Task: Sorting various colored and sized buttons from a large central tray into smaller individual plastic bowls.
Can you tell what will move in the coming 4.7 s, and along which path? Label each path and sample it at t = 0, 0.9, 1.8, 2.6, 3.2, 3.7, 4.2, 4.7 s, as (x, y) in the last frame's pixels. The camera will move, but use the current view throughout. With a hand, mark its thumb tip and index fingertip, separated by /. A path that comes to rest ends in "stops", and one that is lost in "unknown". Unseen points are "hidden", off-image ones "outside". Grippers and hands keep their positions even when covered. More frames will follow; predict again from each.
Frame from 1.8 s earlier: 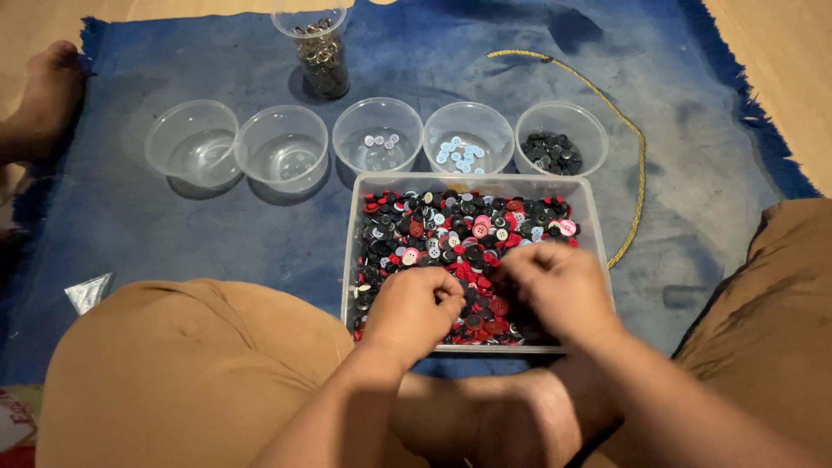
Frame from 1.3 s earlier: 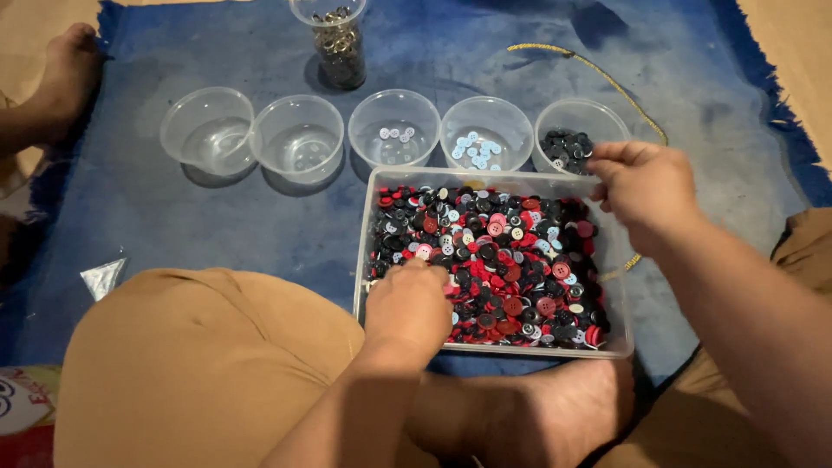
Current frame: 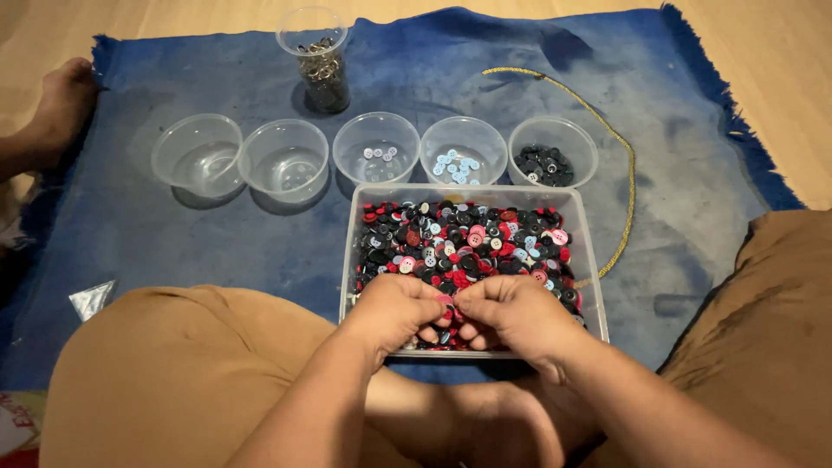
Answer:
pink button: (445, 300) (444, 301) hidden (447, 303) (440, 278) (440, 284) (441, 289) (417, 279)
left hand: (441, 309)/(442, 308) (438, 312)/(443, 306) (445, 305)/(448, 301) (444, 309)/(445, 315) (444, 286)/(442, 283) (446, 292)/(443, 285) (449, 302)/(444, 295) (427, 290)/(422, 283)
right hand: (466, 308)/(458, 309) (460, 321)/(454, 311) (463, 311)/(456, 309) (513, 271)/(510, 258) (463, 311)/(455, 300) (460, 319)/(453, 314) (459, 319)/(454, 308) (465, 313)/(452, 307)

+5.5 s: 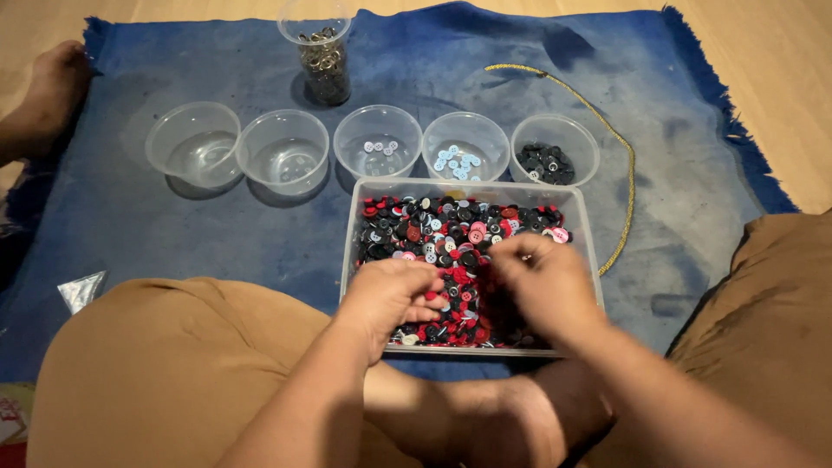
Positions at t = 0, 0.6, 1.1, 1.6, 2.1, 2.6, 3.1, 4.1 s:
left hand: (433, 272)/(433, 270) (425, 276)/(424, 259) (425, 302)/(433, 298) (412, 288)/(423, 280) (411, 285)/(421, 278) (436, 309)/(445, 304) (461, 302)/(461, 303) (466, 307)/(473, 321)
right hand: (498, 263)/(490, 255) (520, 222)/(513, 211) (467, 307)/(467, 299) (509, 304)/(496, 291) (498, 304)/(489, 298) (466, 311)/(467, 312) (473, 296)/(459, 291) (487, 304)/(480, 286)

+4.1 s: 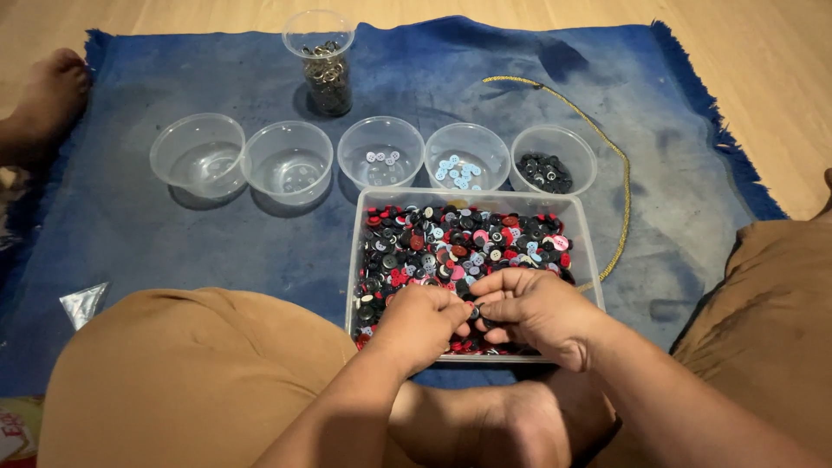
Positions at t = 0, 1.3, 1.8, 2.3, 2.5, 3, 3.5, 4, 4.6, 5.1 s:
black button: (476, 313) (577, 162) hidden hidden hidden hidden hidden hidden hidden hidden
black button: hidden hidden hidden hidden (513, 246) (469, 300) hidden hidden hidden hidden
left hand: (462, 314)/(469, 327) (432, 292)/(436, 296) (440, 309)/(447, 291) (424, 302)/(427, 308) (443, 296)/(449, 297) (455, 309)/(464, 282) (445, 309)/(458, 303) (381, 203)/(389, 204) (427, 301)/(437, 289) (452, 306)/(450, 314)
right hand: (482, 311)/(475, 293) (601, 150)/(595, 140) (485, 299)/(479, 288) (519, 279)/(516, 275) (524, 249)/(519, 252) (481, 303)/(475, 295) (547, 195)/(544, 190) (504, 270)/(495, 259) (485, 296)/(471, 288) (515, 282)/(504, 275)

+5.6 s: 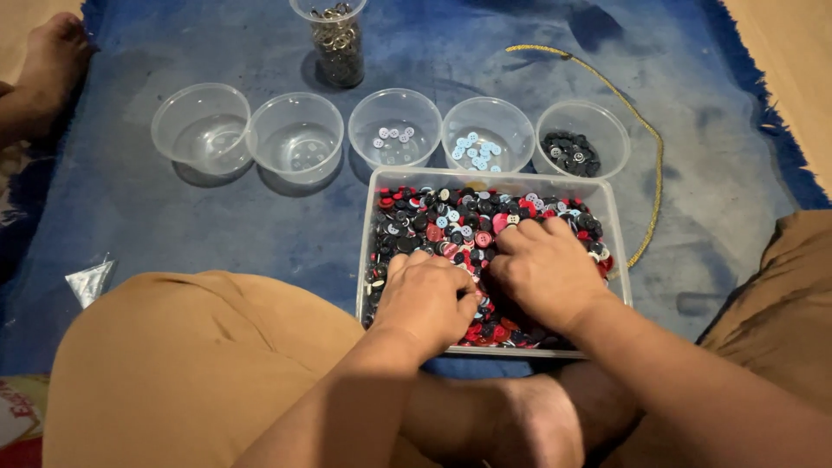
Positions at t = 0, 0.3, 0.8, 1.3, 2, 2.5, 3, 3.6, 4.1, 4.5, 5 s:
left hand: (472, 297)/(469, 301) (466, 288)/(468, 281) (441, 252)/(446, 260) (388, 140)/(399, 146) (459, 283)/(468, 278) (423, 207)/(430, 223) (405, 151)/(417, 164) (500, 281)/(492, 280) (442, 236)/(448, 246) (418, 169)/(422, 172) (426, 182)/(437, 191)
right hand: (495, 268)/(508, 273) (483, 283)/(491, 288) (513, 260)/(503, 256) (485, 233)/(489, 238) (488, 289)/(488, 289) (525, 248)/(520, 239) (517, 226)/(513, 229) (503, 283)/(500, 280) (502, 250)/(498, 248) (495, 237)/(496, 239) (495, 238)/(494, 233)

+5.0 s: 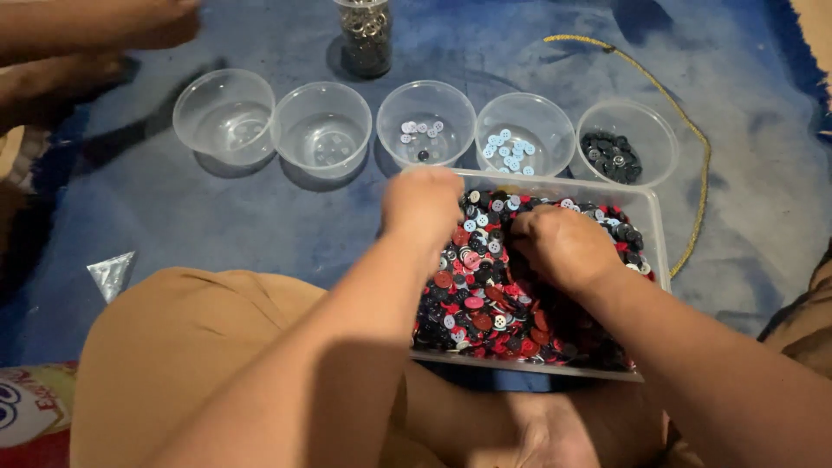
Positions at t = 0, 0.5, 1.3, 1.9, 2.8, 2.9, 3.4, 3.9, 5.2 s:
left hand: (454, 187)/(466, 196) (494, 279)/(505, 281) (447, 186)/(442, 197) (485, 243)/(488, 251) (490, 264)/(494, 268) (467, 224)/(477, 232) (407, 123)/(413, 123) (410, 129)/(408, 138) (502, 183)/(496, 204)
right hand: (523, 246)/(521, 240) (534, 270)/(532, 285) (495, 264)/(489, 249) (508, 270)/(513, 264) (496, 286)/(497, 248) (492, 274)/(497, 234) (504, 267)/(501, 267) (500, 263)/(493, 255) (523, 207)/(518, 197)

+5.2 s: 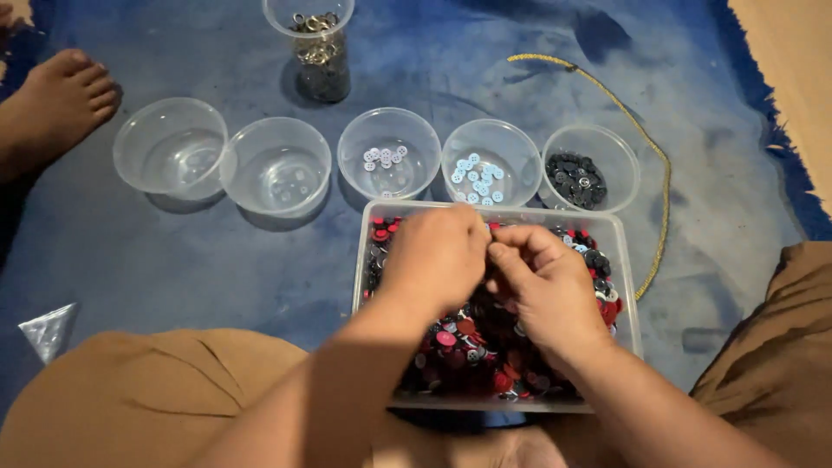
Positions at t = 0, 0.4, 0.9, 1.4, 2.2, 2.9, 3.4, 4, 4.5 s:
large black button: hidden hidden hidden (511, 317) (495, 342) hidden hidden hidden hidden
left hand: (474, 231)/(469, 249) (461, 325)/(460, 328) (445, 370)/(449, 362) (458, 376)/(464, 369) (474, 335)/(478, 364) (467, 376)/(474, 369) (454, 377)/(467, 376) (485, 362)/(483, 365) (470, 350)/(478, 364)
right hand: (496, 252)/(490, 241) (590, 206)/(587, 204) (498, 355)/(492, 330) (531, 322)/(524, 327) (508, 342)/(507, 345) (583, 216)/(577, 208) (510, 380)/(498, 365) (498, 344)/(502, 357) (500, 372)/(505, 362)

